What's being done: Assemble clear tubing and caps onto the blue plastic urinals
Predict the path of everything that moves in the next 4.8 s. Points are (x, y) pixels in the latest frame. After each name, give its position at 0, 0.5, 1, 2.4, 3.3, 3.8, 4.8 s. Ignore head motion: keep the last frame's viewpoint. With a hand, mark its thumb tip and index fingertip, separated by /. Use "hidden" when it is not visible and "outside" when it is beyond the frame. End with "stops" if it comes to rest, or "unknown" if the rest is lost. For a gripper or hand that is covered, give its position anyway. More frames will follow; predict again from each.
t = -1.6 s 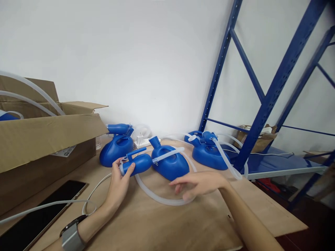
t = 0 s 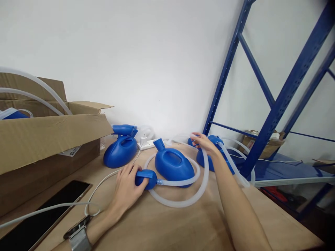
blue funnel cup with handle: (146, 179) (153, 184) (136, 194) stops
clear corrugated tube with cap: (181, 204) (190, 208) (190, 205) (189, 205) (192, 204) (195, 203) (194, 196)
left hand: (146, 174)/(142, 172) (152, 163)/(150, 146) (150, 132)/(147, 135) (156, 151)/(151, 147) (160, 151)/(154, 149) (156, 142)/(148, 150) (152, 162)/(157, 150)
right hand: (189, 137)/(190, 135) (191, 122)/(188, 117) (183, 125)/(170, 124) (167, 162)/(159, 152) stops

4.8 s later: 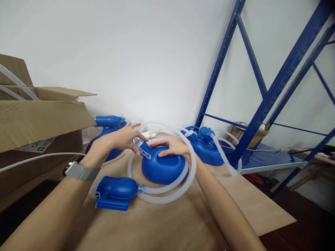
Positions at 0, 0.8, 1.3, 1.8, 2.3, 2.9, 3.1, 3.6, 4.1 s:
clear corrugated tube with cap: (184, 188) (179, 182) (180, 184) (182, 186) (180, 185) (180, 186) (180, 185) (179, 186) (175, 185)
left hand: (140, 156)/(147, 143) (138, 157)/(148, 142) (138, 153)/(151, 146) (143, 157)/(149, 144) (146, 155)/(149, 143) (151, 150)/(148, 150) (152, 147)/(149, 150) (156, 145)/(151, 149) (152, 146)/(146, 151)
right hand: (158, 157)/(148, 147) (158, 157)/(149, 146) (158, 157)/(149, 146) (159, 159)/(149, 147) (158, 156)/(150, 146) (157, 151)/(150, 147) (157, 151)/(151, 148) (157, 143)/(151, 146) (152, 150)/(148, 149)

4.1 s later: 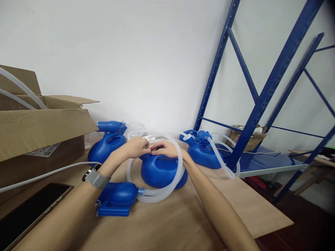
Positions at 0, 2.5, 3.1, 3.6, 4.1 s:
blue plastic urinal bottle: (163, 169) (173, 166) stops
blue funnel cup with handle: (118, 197) (133, 185) (133, 171) (140, 157) (116, 153)
clear corrugated tube with cap: (173, 187) hidden (185, 176) (187, 170) (182, 168)
left hand: (151, 149)/(145, 154) (133, 191)/(143, 168) (135, 179)/(144, 162) (140, 165)/(151, 151) (125, 159)/(134, 141)

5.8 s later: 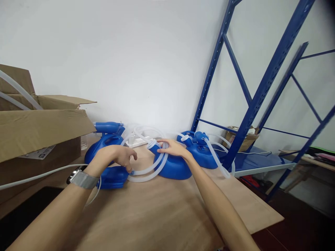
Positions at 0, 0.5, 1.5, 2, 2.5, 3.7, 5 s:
blue plastic urinal bottle: (173, 165) (173, 159) (203, 165) (182, 181) (179, 176) (167, 146) (172, 145)
blue funnel cup with handle: (113, 177) (123, 178) (151, 190) (148, 205) (132, 219) (151, 152) (151, 148)
clear corrugated tube with cap: (154, 170) (162, 154) (191, 163) (189, 178) (190, 195) (173, 149) (187, 151)
blue plastic urinal bottle: (203, 154) (203, 154) (203, 154) (203, 154) (203, 154) (203, 154) (264, 186)
blue funnel cup with handle: (200, 137) (200, 137) (200, 137) (200, 137) (200, 137) (200, 137) (260, 150)
clear corrugated tube with cap: (218, 162) (218, 162) (218, 162) (218, 162) (218, 162) (218, 162) (273, 199)
left hand: (129, 173)/(136, 159) (160, 175)/(161, 145) (154, 170)/(155, 152) (151, 190)/(154, 170) (156, 189)/(160, 168) (148, 154)/(154, 148) (157, 152)/(152, 145)
right hand: (158, 150)/(156, 142) (162, 138)/(163, 130) (197, 133)/(199, 124) (187, 146)/(187, 142) (186, 183)/(189, 162) (171, 149)/(177, 141) (265, 166)/(268, 162)

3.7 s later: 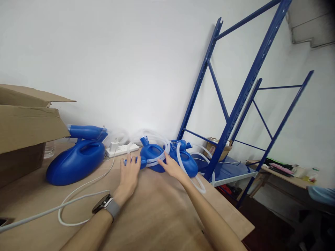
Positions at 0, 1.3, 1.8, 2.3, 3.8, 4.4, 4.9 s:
blue plastic urinal bottle: (153, 156) (161, 154) stops
clear corrugated tube with cap: (160, 160) (175, 163) stops
blue plastic urinal bottle: (185, 164) (240, 198) (238, 186) (150, 173) (137, 213) (142, 208) (147, 208)
blue funnel cup with handle: (181, 146) (237, 163) (267, 156) (162, 143) (133, 171) (135, 163) (141, 162)
clear corrugated tube with cap: (192, 180) (249, 211) (225, 217) (185, 225) hidden hidden outside
left hand: (132, 165)/(139, 157) (142, 161)/(137, 153) (140, 161)/(137, 152) (122, 166)/(122, 167) (115, 173)/(118, 162) (117, 170)/(117, 170) (126, 164)/(124, 161)
right hand: (157, 159)/(164, 151) (241, 178)/(242, 173) (254, 174)/(252, 162) (160, 156)/(160, 149) (144, 155)/(140, 175) (141, 156)/(136, 156) (135, 166)/(136, 154)

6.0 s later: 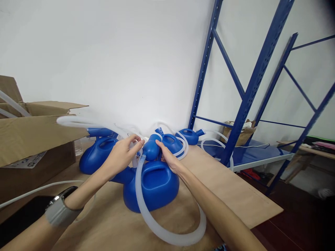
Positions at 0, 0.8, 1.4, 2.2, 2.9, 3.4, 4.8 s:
blue funnel cup with handle: (152, 147) (159, 144) (153, 144) (137, 139) (135, 139) (139, 136) (139, 136)
clear corrugated tube with cap: (162, 235) (157, 231) (157, 240) (113, 219) (115, 218) (120, 218) (130, 219)
left hand: (144, 140)/(142, 145) (108, 170)/(117, 154) (112, 148)/(116, 150) (123, 145)/(126, 154) (122, 146)/(123, 153) (123, 152)/(124, 153) (130, 162)/(124, 174)
right hand: (155, 139)/(151, 147) (164, 138)/(158, 142) (159, 136)/(157, 145) (140, 132)/(141, 141) (138, 132)/(140, 140) (142, 128)/(143, 133) (140, 127)/(146, 130)

